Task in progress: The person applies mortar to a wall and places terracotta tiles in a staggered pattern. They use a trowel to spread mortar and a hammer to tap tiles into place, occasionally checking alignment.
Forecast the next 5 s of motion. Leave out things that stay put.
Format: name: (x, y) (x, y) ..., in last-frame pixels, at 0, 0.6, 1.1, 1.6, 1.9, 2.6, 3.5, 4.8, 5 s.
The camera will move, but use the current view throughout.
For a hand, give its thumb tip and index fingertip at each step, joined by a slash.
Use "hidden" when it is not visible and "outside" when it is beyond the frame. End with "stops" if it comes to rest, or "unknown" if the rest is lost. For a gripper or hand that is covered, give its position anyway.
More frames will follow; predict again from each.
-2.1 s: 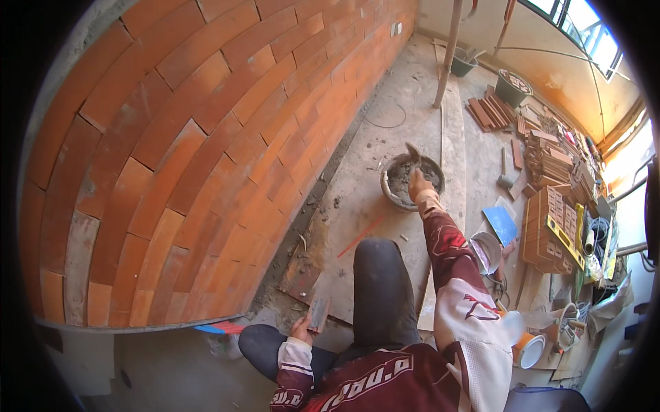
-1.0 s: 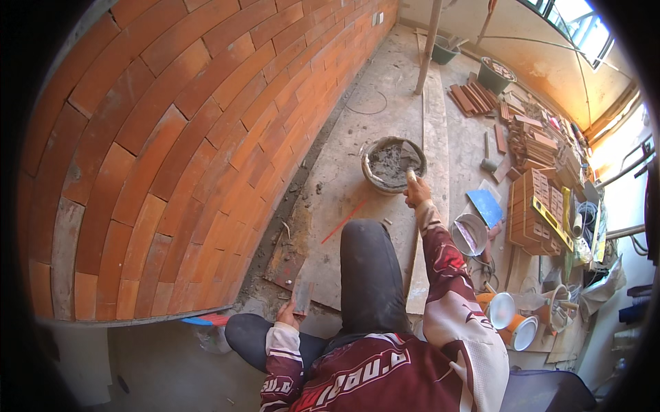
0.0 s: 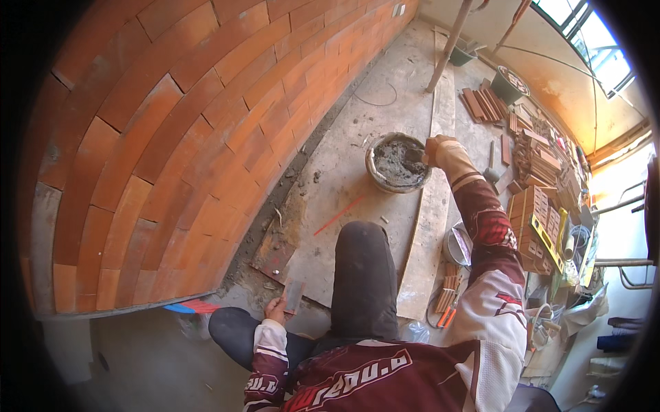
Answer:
steel trowel with wooden handle: (417, 163) (413, 170) (415, 175) (411, 177) (411, 177) (411, 177) hidden hidden hidden
small cut terracotta tile: (293, 297) (296, 291) (297, 274) (314, 267) (307, 272) (307, 272) hidden hidden hidden
left hand: (283, 297)/(286, 297) (288, 289)/(290, 290) (301, 279)/(300, 279) (311, 273)/(308, 274) (289, 272)/(282, 269) (322, 401)/(302, 393) outside outside outside
right hand: (429, 159)/(433, 155) (415, 175)/(418, 174) (422, 179)/(425, 172) (401, 176)/(400, 172) (400, 227)/(402, 220) (345, 363)/(335, 344) outside unknown

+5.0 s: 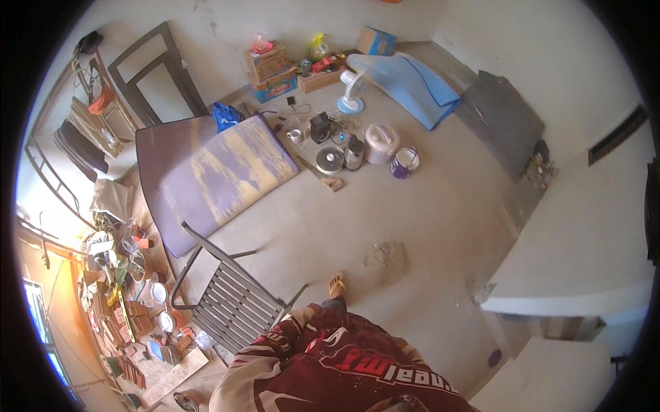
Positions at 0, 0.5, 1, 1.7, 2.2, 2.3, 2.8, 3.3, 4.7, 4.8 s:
left hand: (321, 313)/(316, 314) (314, 278)/(307, 283) (304, 210)/(293, 216) (312, 127)/(315, 123) (309, 129)/(315, 122) (310, 128)/(316, 122) (311, 129)/(315, 123) (306, 133)/(312, 125) (301, 151)/(298, 146) (296, 158)/(293, 155)
right hand: (384, 336)/(383, 335) (370, 254)/(378, 248) (376, 182)/(382, 191) (311, 196)/(330, 209) (311, 195)/(328, 209) (311, 195)/(329, 209) (312, 197)/(329, 210) (311, 198)/(329, 210) stops

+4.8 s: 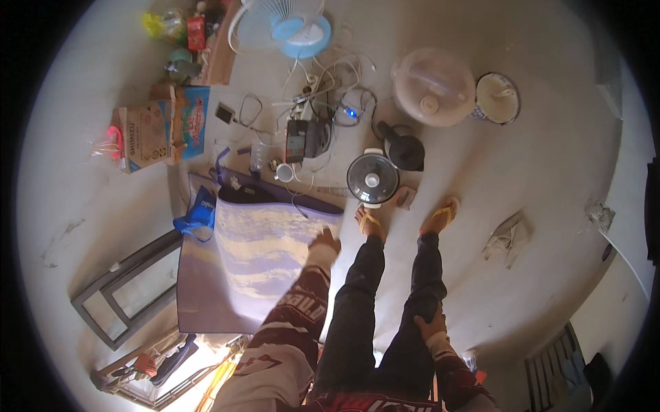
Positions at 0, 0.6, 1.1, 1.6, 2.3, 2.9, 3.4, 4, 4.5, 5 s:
left hand: (337, 240)/(324, 228) (357, 320)/(342, 307) (404, 318)/(403, 305) (463, 265)/(463, 260) (567, 298)/(568, 290) (515, 362)/(516, 358) (499, 361)/(500, 358) (440, 407)/(441, 405) (438, 404)/(440, 402) outside
right hand: (416, 320)/(442, 302) (422, 338)/(438, 326) (464, 355)/(470, 347) (438, 355)/(441, 348) (466, 355)/(456, 350) (457, 383)/(450, 379) (428, 388)/(421, 383) (417, 379)/(415, 375) (366, 411)/(363, 409) outside

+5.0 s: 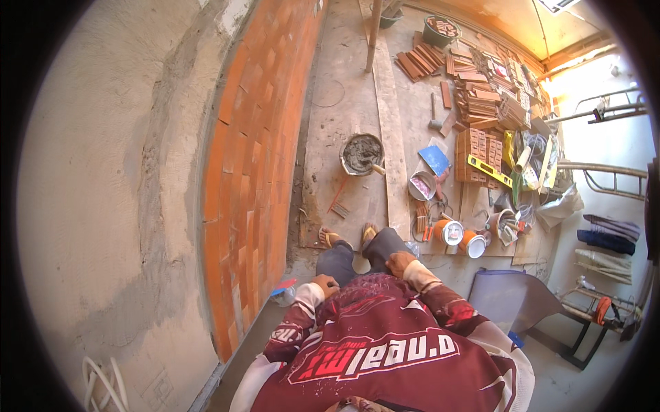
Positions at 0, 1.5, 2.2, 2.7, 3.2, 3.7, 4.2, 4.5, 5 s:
steel trowel with wooden handle: (371, 165) (366, 149) (365, 153) (365, 154) (367, 160) (366, 164) (364, 162) stops
left hand: (337, 286)/(334, 283) (341, 206)/(337, 202) (345, 205)/(342, 201) (340, 211)/(337, 207) (342, 213)/(337, 210) (348, 208)/(345, 204) (358, 171)/(357, 173) (352, 169)/(351, 172) (339, 185)/(333, 181)
right hand: (387, 268)/(389, 265) (375, 150)/(377, 149) (378, 151)/(379, 150) (377, 150)/(378, 150) (376, 160)/(379, 156) (377, 166)/(378, 165) (374, 162)/(375, 160) stops

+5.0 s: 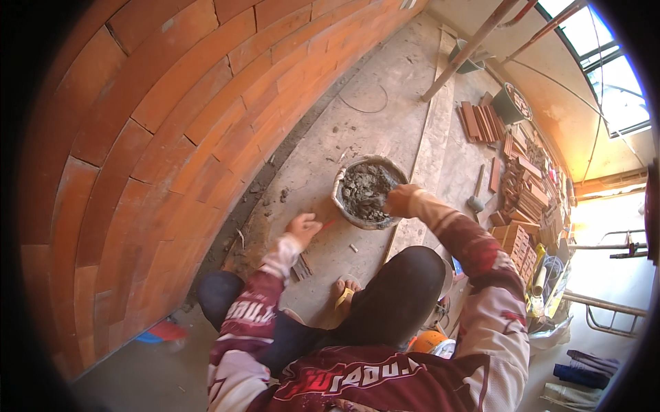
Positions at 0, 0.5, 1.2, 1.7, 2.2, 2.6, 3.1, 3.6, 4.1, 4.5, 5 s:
steel trowel with wooden handle: (386, 202) (383, 204) (378, 209) (375, 203) (373, 200) (371, 198) (368, 196) (381, 209) (379, 207) (391, 205) (397, 219)
left hand: (318, 225)/(312, 215) (288, 258)/(283, 251) (287, 266)/(282, 257) (292, 266)/(287, 259) (293, 256)/(291, 248) (287, 259)/(284, 244) (295, 267)/(289, 257) (291, 268)/(286, 258) (291, 272)/(286, 260) (291, 274)/(286, 265) (287, 270)/(282, 260)
right hand: (394, 208)/(395, 208) (394, 206)/(397, 207) (399, 210)/(400, 211) (391, 206)/(394, 208) (391, 197)/(393, 195) (392, 191)/(390, 182) (386, 204)/(389, 204) (397, 214)/(400, 215) (394, 212)/(397, 212) (415, 216)/(409, 208) (403, 245)/(408, 237)

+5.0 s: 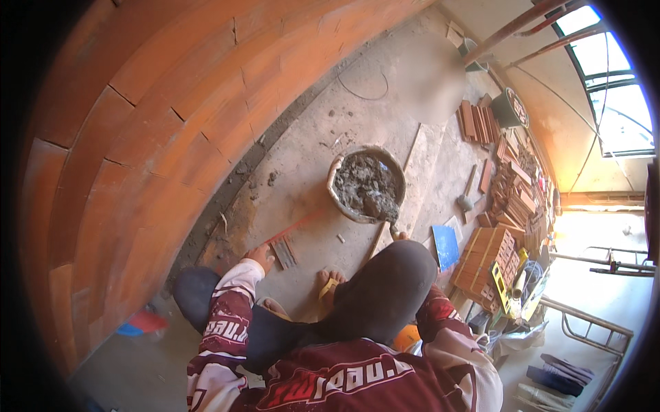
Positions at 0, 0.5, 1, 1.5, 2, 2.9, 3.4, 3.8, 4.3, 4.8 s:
steel trowel with wooden handle: (388, 213) (386, 210) (389, 205) (391, 220) (391, 206) (408, 202) (399, 214) (372, 203) (382, 206) (400, 184)
small cut terracotta tile: (285, 252) (285, 252) (285, 252) (285, 252) (285, 252) (285, 252) (285, 252) (286, 262) (292, 232) (269, 237)
left hand: (272, 259)/(266, 248) (273, 258)/(268, 247) (276, 259)/(271, 247) (277, 251)/(272, 242) (280, 259)/(275, 248) (283, 252)/(283, 243) (290, 249)/(293, 241) (287, 256)/(280, 245) (286, 241)/(280, 232) (266, 245)/(262, 239)
right hand: (392, 241)/(397, 232) (420, 261)/(423, 253) (406, 233)/(401, 240) (420, 269)/(417, 277) (384, 236)/(396, 230) (418, 242)/(424, 233) (408, 217)/(420, 228) (387, 202)/(393, 219) (408, 224)/(399, 209) (422, 216)/(418, 208)

